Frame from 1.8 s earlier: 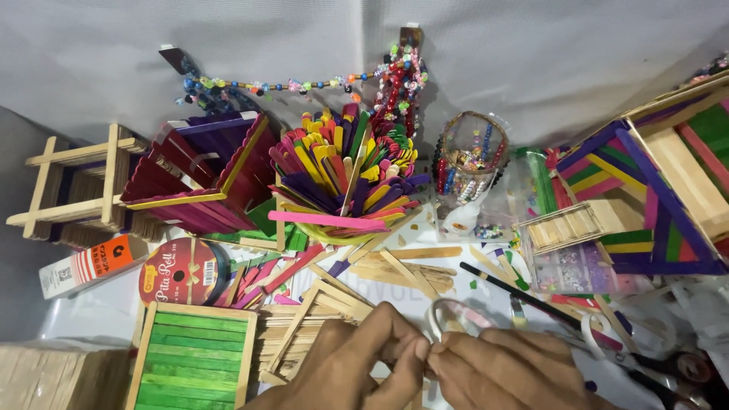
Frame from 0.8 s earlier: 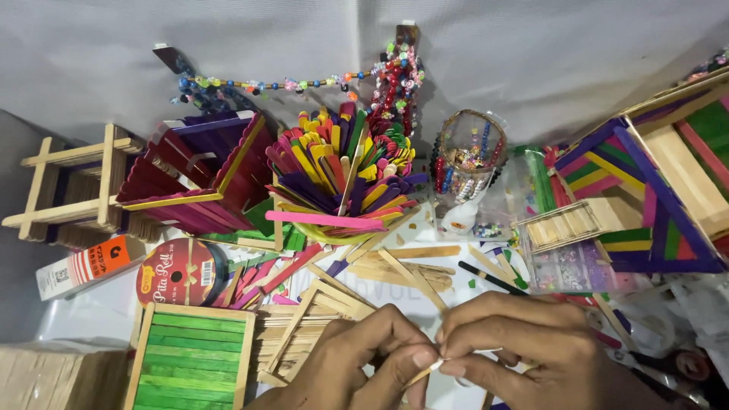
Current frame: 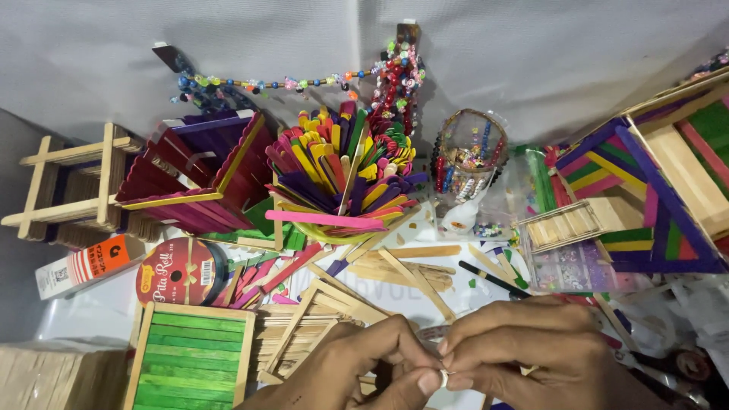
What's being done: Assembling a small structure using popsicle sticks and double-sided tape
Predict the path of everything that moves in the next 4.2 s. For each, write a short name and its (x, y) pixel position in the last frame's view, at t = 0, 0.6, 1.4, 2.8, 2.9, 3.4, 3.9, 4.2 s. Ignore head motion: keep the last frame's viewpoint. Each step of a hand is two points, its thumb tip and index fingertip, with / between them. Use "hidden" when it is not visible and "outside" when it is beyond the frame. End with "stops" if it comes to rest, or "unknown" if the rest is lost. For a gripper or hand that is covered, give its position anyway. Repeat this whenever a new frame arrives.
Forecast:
plain wooden popsicle stick: (442, 377) (419, 310) (425, 303) (432, 342) stops
roll of white double-sided tape: (484, 346) (483, 337) (528, 322) (510, 345) (510, 345) (512, 343) (509, 347) (508, 349)
left hand: (438, 375)/(421, 377) (413, 333)/(396, 352) (345, 285)/(344, 270) (437, 360)/(433, 336) (437, 363)/(430, 342) (438, 367)/(435, 343) (436, 347)/(444, 357) (441, 351)/(444, 355)
right hand: (443, 379)/(445, 369) (453, 348)/(446, 329) (500, 317)/(521, 302) (451, 341)/(457, 331) (449, 341)/(456, 334) (447, 338)/(453, 333) (448, 336)/(454, 338) (448, 339)/(447, 333)

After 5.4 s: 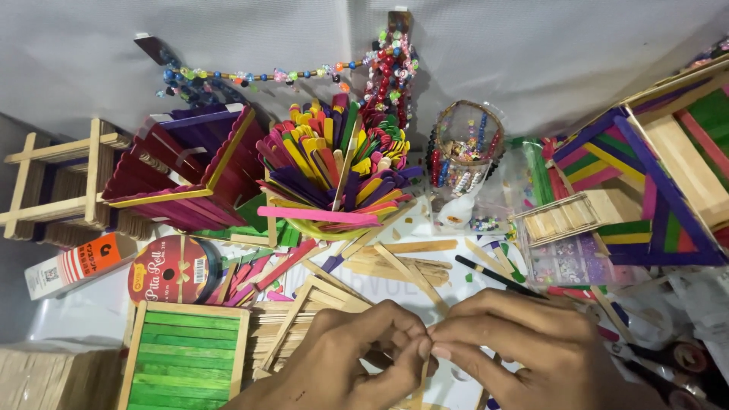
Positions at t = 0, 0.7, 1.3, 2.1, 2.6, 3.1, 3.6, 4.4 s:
plain wooden popsicle stick: (423, 374) (381, 384) (423, 322) (450, 361) (456, 365) hidden hidden (433, 314)
roll of white double-sided tape: hidden (477, 330) (542, 321) (564, 316) stops
pale yellow utility knife: (532, 375) (532, 375) (532, 375) (532, 375) (532, 375) (532, 375) (532, 375) (552, 339)
left hand: (422, 348)/(425, 344) (396, 314)/(397, 325) (414, 315)/(410, 337) (452, 366)/(442, 380) (452, 363)/(441, 384) (448, 356)/(437, 363) (438, 336)/(455, 319) (428, 326)/(440, 306)
right hand: (431, 342)/(432, 335) (442, 352)/(430, 367) (550, 358)/(530, 312) (452, 385)/(452, 355) (457, 381)/(457, 356) (458, 362)/(453, 343) (535, 340)/(522, 303) (538, 341)/(563, 333)

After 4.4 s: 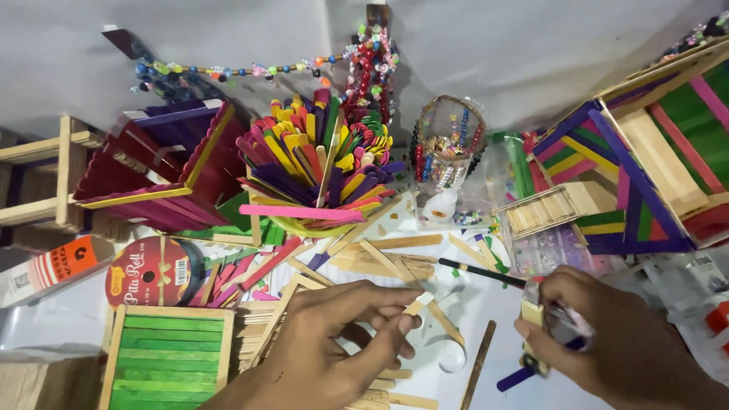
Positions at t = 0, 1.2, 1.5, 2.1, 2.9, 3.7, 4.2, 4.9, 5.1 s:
plain wooden popsicle stick: (415, 307) (401, 301) (404, 301) (403, 298) (403, 306) (406, 306) (395, 307) (402, 318) (402, 318)
pale yellow utility knife: (532, 328) (435, 307) (439, 308) (449, 310) (444, 305) (439, 308) (484, 308) (441, 320) (445, 313)
left hand: (409, 320)/(421, 300) (399, 310)/(403, 304) (405, 311)/(407, 302) (407, 312)/(406, 290) (411, 323)/(405, 298) (402, 316)/(406, 312) (389, 317)/(399, 307) (394, 325)/(402, 321) (393, 323)/(402, 317)
right hand: (520, 331)/(543, 323) (448, 324)/(447, 290) (462, 325)/(456, 290) (465, 327)/(462, 289) (460, 325)/(455, 291) (455, 326)/(450, 296) (486, 312)/(487, 287) (455, 339)/(456, 299) (450, 328)/(456, 295)

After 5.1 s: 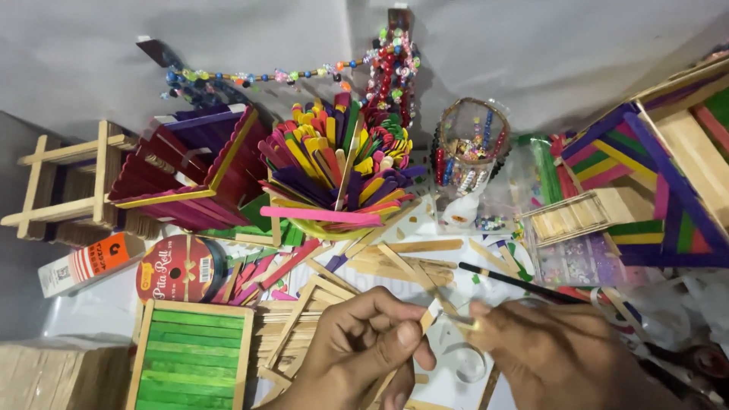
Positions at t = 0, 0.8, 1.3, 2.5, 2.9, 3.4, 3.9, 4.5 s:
plain wooden popsicle stick: (421, 326) (428, 313) (436, 317) (419, 325) (428, 335) (422, 330) (421, 326) (420, 324)
pale yellow utility knife: (467, 325) (459, 319) (506, 324) (472, 331) (482, 315) (461, 333) (463, 328) (466, 322)
left hand: (412, 331)/(422, 325) (421, 325)/(421, 323) (430, 335)/(432, 326) (430, 334)/(426, 318) (437, 349)/(433, 334) (436, 341)/(430, 337) (432, 339)/(429, 334) (428, 337)/(425, 333)
right hand: (472, 338)/(478, 306) (474, 337)/(472, 302) (464, 339)/(472, 295) (481, 337)/(446, 295) (509, 328)/(462, 285) (467, 339)/(444, 302) (470, 334)/(449, 301) (472, 331)/(453, 293)

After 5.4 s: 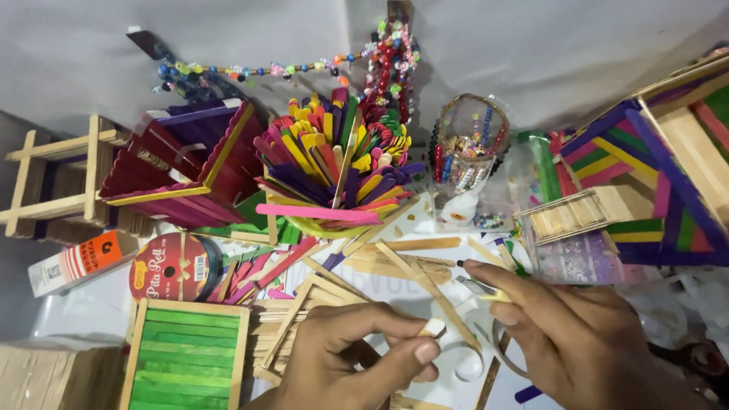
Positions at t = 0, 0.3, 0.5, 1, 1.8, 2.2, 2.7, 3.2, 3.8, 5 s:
plain wooden popsicle stick: (428, 333) (423, 324) (421, 322) (414, 317) (443, 354) (446, 360) (446, 363) (445, 363) (445, 365) (441, 343)
pale yellow utility knife: (492, 294) (512, 275) (514, 264) (619, 316) (577, 378) (573, 377) (576, 377) (576, 378) (576, 380) (500, 362)
left hand: (433, 341)/(433, 339) (418, 329)/(426, 329) (416, 324)/(430, 337) (403, 315)/(438, 334) (434, 357)/(459, 344) (437, 369)/(461, 355) (434, 371)/(462, 362) (435, 371)/(459, 363) (434, 373)/(456, 367) (435, 351)/(450, 356)
right hand: (501, 307)/(477, 265) (540, 290)/(493, 230) (510, 307)/(532, 255) (590, 310)/(554, 307) (518, 373)/(493, 345) (511, 374)/(491, 353) (511, 376)/(490, 351) (509, 377)/(487, 353) (501, 374)/(482, 352) (475, 382)/(463, 374)

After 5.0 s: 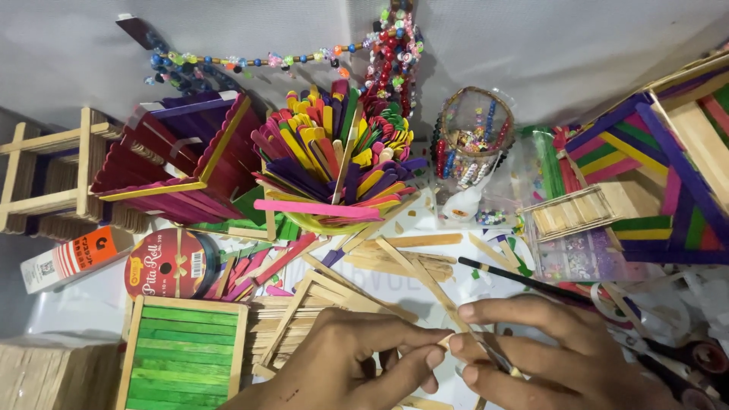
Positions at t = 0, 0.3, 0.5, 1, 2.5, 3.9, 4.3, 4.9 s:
plain wooden popsicle stick: (444, 343) (445, 338) (447, 330) (428, 324) (461, 365) (465, 363) (463, 357) (422, 325)
pale yellow utility knife: (505, 363) (522, 380) (512, 360) (551, 340) (583, 364) (616, 347) (612, 354) (652, 335)
left hand: (439, 352)/(454, 357) (438, 351)/(450, 342) (438, 336)/(433, 360) (423, 337)/(431, 317) (446, 379)/(449, 356) (444, 382)/(451, 362) (445, 373)/(454, 358) (433, 345)/(431, 339)
right hand: (479, 383)/(467, 375) (463, 364)/(464, 354) (474, 366)/(483, 361) (496, 302)/(498, 303) (480, 353)/(471, 343) (514, 304)/(480, 333) (501, 319)/(479, 326) (603, 304)/(541, 281)

